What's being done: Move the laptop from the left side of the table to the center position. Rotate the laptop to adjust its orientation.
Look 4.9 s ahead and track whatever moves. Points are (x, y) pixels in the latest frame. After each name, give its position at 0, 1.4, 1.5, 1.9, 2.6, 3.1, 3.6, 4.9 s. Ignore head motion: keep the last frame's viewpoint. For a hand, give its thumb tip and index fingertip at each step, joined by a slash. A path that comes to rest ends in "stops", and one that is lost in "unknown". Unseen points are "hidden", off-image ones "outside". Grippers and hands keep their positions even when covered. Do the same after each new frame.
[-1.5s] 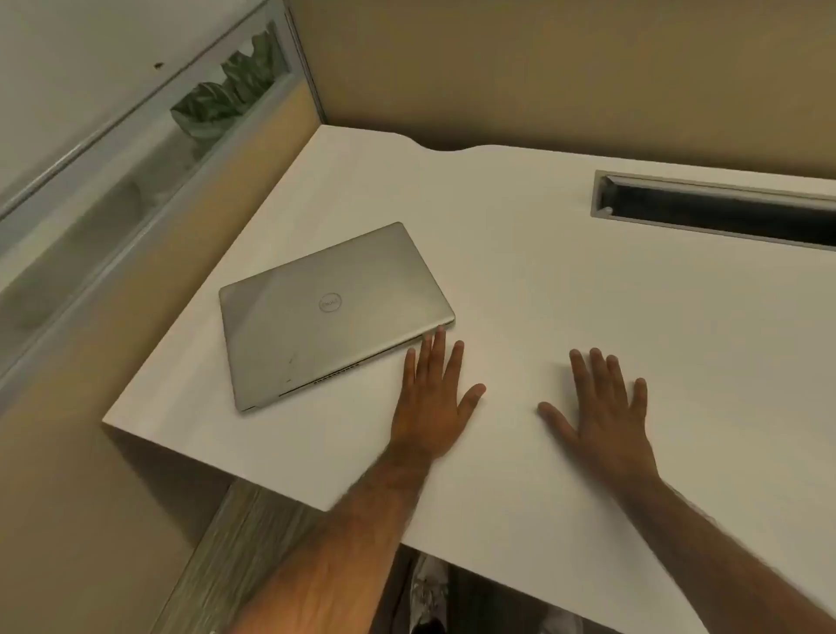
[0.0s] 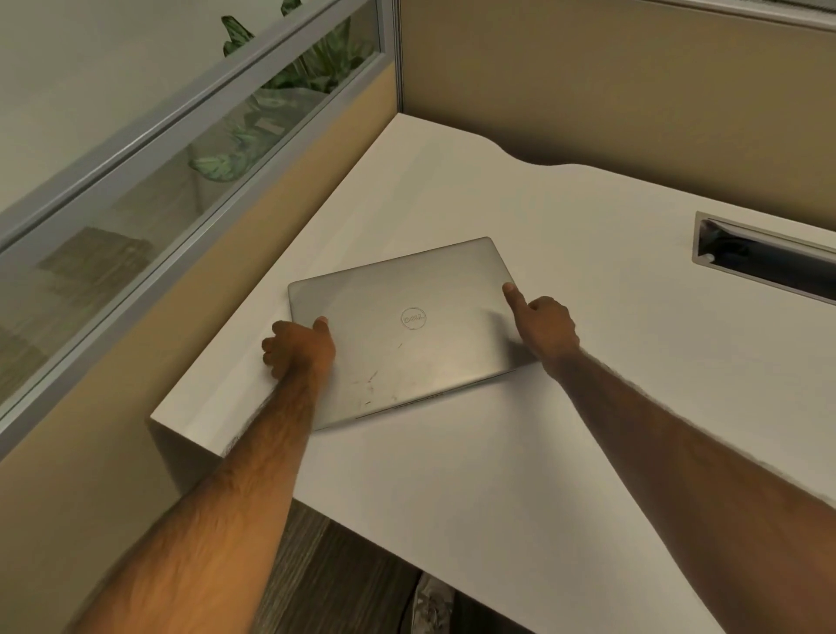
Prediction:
silver Dell laptop: (413, 322) (700, 387) (747, 407) outside outside outside outside outside
left hand: (320, 320)/(285, 336) (581, 325)/(539, 341) (617, 342)/(574, 357) (717, 382)/(657, 394) (699, 407)/(649, 408) (686, 408)/(650, 408) (757, 381)/(735, 346) (759, 376)/(733, 357)
right hand: (508, 285)/(524, 321) (779, 411)/(819, 454) (829, 432)/outside outside outside outside outside outside

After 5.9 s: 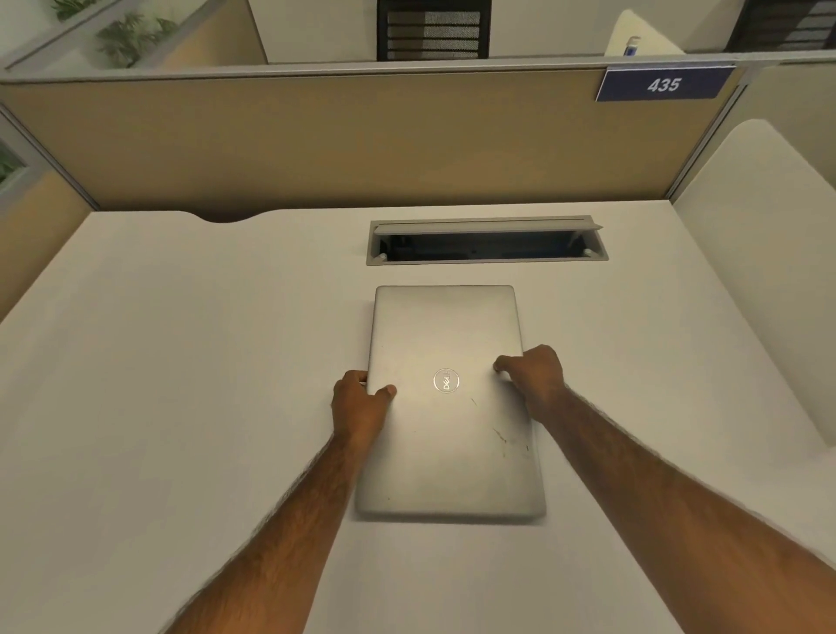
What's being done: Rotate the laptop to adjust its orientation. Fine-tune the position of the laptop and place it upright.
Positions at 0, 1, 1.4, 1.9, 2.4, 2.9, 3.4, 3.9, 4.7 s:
left hand: (391, 386)/(371, 379) (393, 392)/(373, 394) (394, 394)/(373, 398) (397, 350)/(370, 335) (432, 323)/(408, 289) (427, 312)/(411, 294) (402, 326)/(384, 312) (374, 338)/(345, 332) (371, 370)/(339, 376)
right hand: (495, 372)/(522, 374) (497, 354)/(513, 357) (503, 357)/(513, 359) (525, 411)/(543, 424) (515, 494)/(509, 502) (510, 492)/(507, 500) (504, 486)/(511, 485) (534, 409)/(545, 410) (528, 352)/(560, 366)

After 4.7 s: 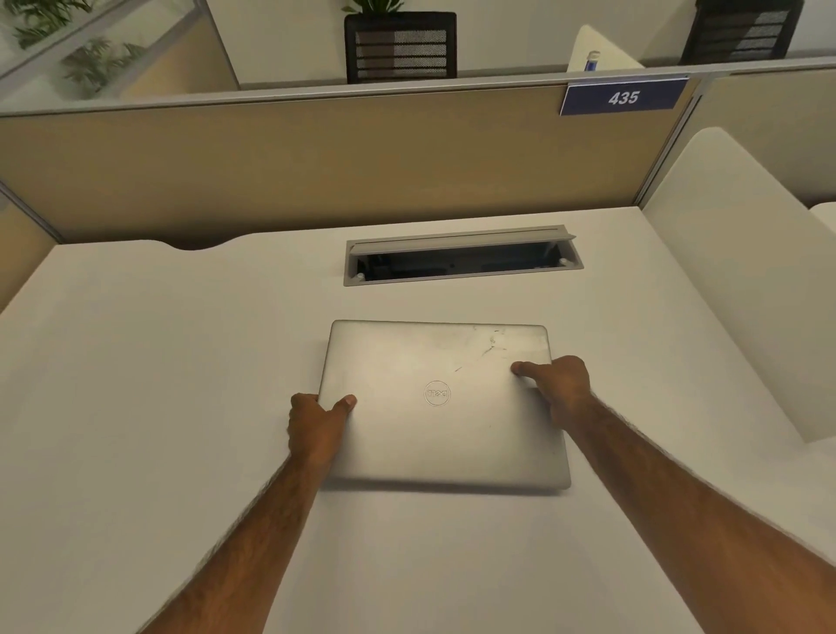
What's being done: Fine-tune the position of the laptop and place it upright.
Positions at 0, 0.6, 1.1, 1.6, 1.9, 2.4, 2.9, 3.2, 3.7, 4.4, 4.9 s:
left hand: (352, 395)/(320, 404) (348, 404)/(312, 414) (347, 407)/(311, 416) (350, 409)/(315, 417) (351, 408)/(316, 416) (350, 414)/(315, 420) (418, 479)/(339, 401) (410, 484)/(356, 409) (410, 488)/(363, 432) (393, 489)/(358, 446) (386, 482)/(360, 432)
right hand: (509, 367)/(542, 380) (502, 360)/(536, 372) (499, 360)/(525, 369) (504, 359)/(530, 367) (507, 361)/(532, 368) (519, 365)/(533, 371) (524, 365)/(539, 367) (521, 367)/(538, 363) (478, 461)/(509, 401) (489, 483)/(502, 413) (492, 481)/(508, 426)

